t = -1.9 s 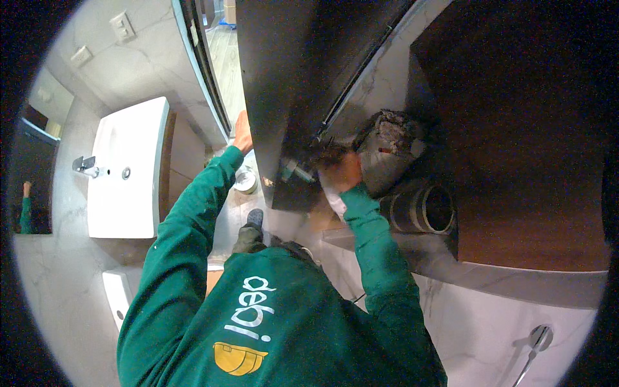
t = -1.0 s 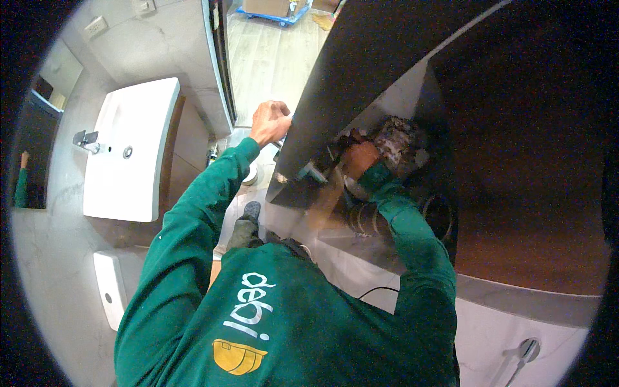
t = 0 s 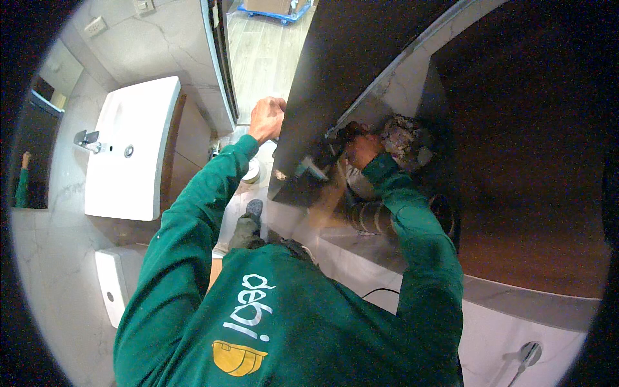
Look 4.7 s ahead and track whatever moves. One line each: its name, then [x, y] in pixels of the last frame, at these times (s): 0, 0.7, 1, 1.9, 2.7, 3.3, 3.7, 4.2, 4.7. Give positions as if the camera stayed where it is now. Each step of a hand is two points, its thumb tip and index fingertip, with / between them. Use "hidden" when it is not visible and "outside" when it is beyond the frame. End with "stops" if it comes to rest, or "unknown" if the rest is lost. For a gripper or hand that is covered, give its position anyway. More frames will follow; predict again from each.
dark brown door: [329, 87] [349, 94] [349, 94] [304, 90] [294, 114] [268, 118] [257, 127] [255, 135] [237, 151]
stained white rag: [351, 160] [349, 167] [345, 167] [323, 204] [291, 227] [291, 227] [293, 242] [284, 243] [281, 201]
left hand: [288, 110]/[283, 112] [299, 121]/[293, 117] [298, 122]/[291, 115] [271, 111]/[268, 110] [234, 121]/[230, 120] [271, 271]/[269, 273] [257, 277]/[255, 280] [232, 266]/[231, 268] [194, 159]/[194, 160]
right hand: [354, 146]/[346, 134] [349, 163]/[342, 155] [347, 165]/[341, 158] [394, 169]/[385, 162] [314, 244]/[310, 247] [290, 230]/[291, 233] [296, 242]/[298, 245] [284, 247]/[284, 250] [284, 206]/[286, 207]

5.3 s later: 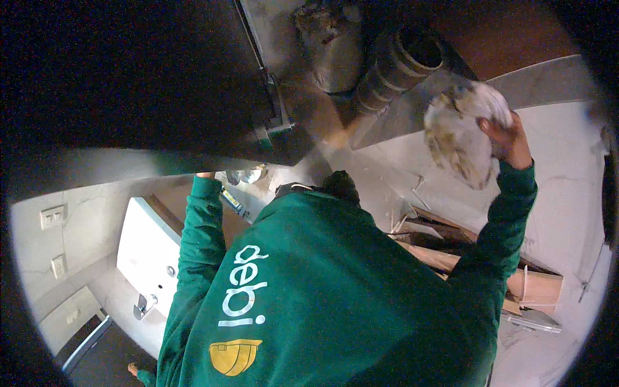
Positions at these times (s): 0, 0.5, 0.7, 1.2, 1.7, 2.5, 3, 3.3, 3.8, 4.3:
dark brown door: [208, 97] [294, 89] [363, 75] [363, 75] [409, 46] [443, 50] [385, 34] [408, 38] stops
stained white rag: [464, 131] [435, 146] [456, 118] [462, 72] [456, 75] [428, 66] [431, 83] [422, 72] [417, 82] [424, 77]
left hand: [213, 120]/[216, 121] [292, 120]/[290, 120] [372, 138]/[368, 138] [456, 87]/[453, 78] [448, 107]/[443, 94] [462, 119]/[456, 110] [420, 72]/[411, 55] [432, 84]/[433, 66] [427, 103]/[423, 95] [434, 93]/[430, 85]
right hand: [484, 112]/[478, 107] [439, 142]/[436, 133] [451, 115]/[445, 107] [445, 71]/[437, 67] [431, 82]/[427, 71] [416, 48]/[410, 44] [418, 61]/[408, 57] [411, 55]/[399, 54] [404, 57]/[393, 55] [412, 56]/[402, 54]

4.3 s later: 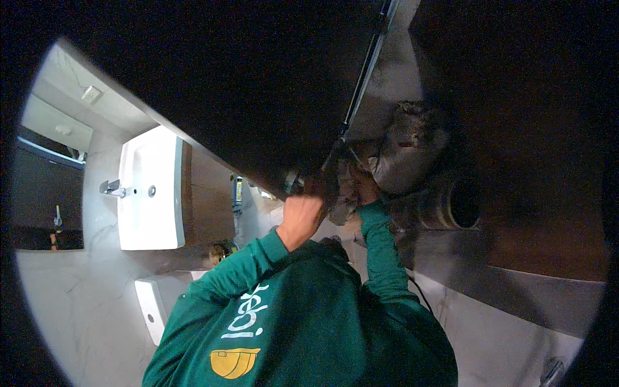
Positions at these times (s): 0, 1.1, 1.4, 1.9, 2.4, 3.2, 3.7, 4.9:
dark brown door: [290, 116] [356, 110] [361, 109] [329, 97] [345, 100] [361, 105] [359, 96] [354, 95]
stained white rag: [344, 193] [361, 180] [357, 180] [351, 180] hidden hidden hidden [360, 181]
left hand: [321, 205]/[321, 193] [333, 209]/[334, 204] [335, 211]/[336, 209] [321, 202]/[322, 197] [328, 212]/[330, 209] [338, 172]/[340, 168] [336, 173]/[336, 167] [264, 131]/[264, 140]
right hand: [352, 167]/[352, 166] [360, 169]/[356, 157] [384, 144]/[387, 135] [344, 182]/[341, 164] [383, 140]/[384, 134] [375, 161]/[376, 151] [362, 156]/[363, 144] [348, 151]/[348, 148]

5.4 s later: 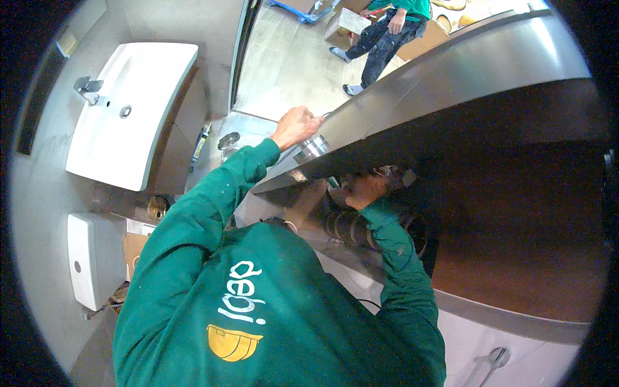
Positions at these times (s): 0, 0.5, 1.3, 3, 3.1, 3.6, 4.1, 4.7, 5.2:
dark brown door: [377, 121] [378, 125] [385, 121] [367, 146] [369, 136] [339, 150] stops
stained white rag: [343, 192] [357, 196] [378, 204] [321, 260] [326, 260] [349, 241] [355, 231] [377, 243] [373, 246]
left hand: [322, 121]/[309, 127] [323, 121]/[312, 126] [318, 121]/[307, 129] [285, 189]/[277, 185] [289, 187]/[282, 181] [231, 236]/[224, 232] [215, 287]/[213, 282] [149, 288]/[148, 292] [143, 288]/[146, 289]
right hand: [350, 180]/[359, 165] [354, 174]/[360, 163] [388, 174]/[392, 172] [338, 241]/[345, 234] [343, 240]/[349, 232] [363, 214]/[359, 210] [357, 206]/[359, 203] [371, 221]/[373, 218] [370, 224]/[370, 221]

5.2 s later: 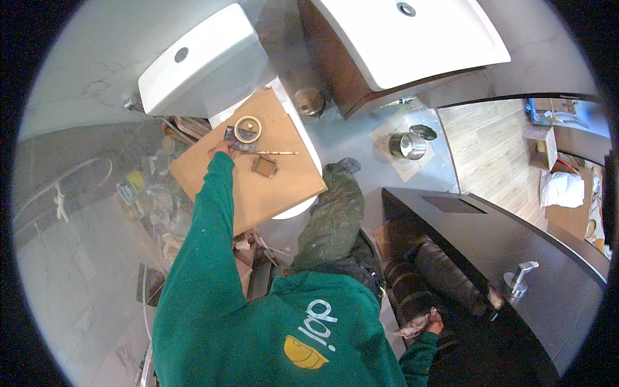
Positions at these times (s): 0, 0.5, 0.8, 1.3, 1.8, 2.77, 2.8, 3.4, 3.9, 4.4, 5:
stained white rag: [415, 325] [411, 324] [417, 319] [412, 347] [415, 329] [379, 331] stops
flat metal scraper blade: [240, 141] [195, 135] [341, 183] [456, 302] [467, 264] [476, 268] [476, 268] [475, 271] [467, 266] [471, 276] [469, 275]
left hand: [229, 140]/[230, 144] [190, 138]/[185, 134] [327, 155]/[330, 146] [477, 280]/[473, 287] [466, 257]/[464, 260] [473, 271]/[476, 264] [472, 271]/[475, 264] [470, 271]/[473, 264] [484, 253]/[482, 251] [478, 257]/[481, 254] [474, 275]/[473, 264]
right hand: [433, 311]/[434, 308] [431, 307]/[430, 301] [422, 308]/[435, 299] [428, 339]/[435, 334] [433, 326]/[440, 324] [399, 330]/[404, 331] stops

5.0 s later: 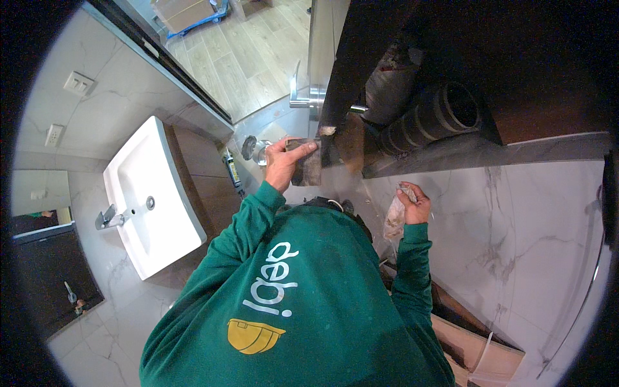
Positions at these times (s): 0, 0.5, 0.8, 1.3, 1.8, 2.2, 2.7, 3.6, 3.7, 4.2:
flat metal scraper blade: [305, 161] [303, 142] stops
left hand: [311, 145]/[307, 142] [318, 138]/[313, 135] stops

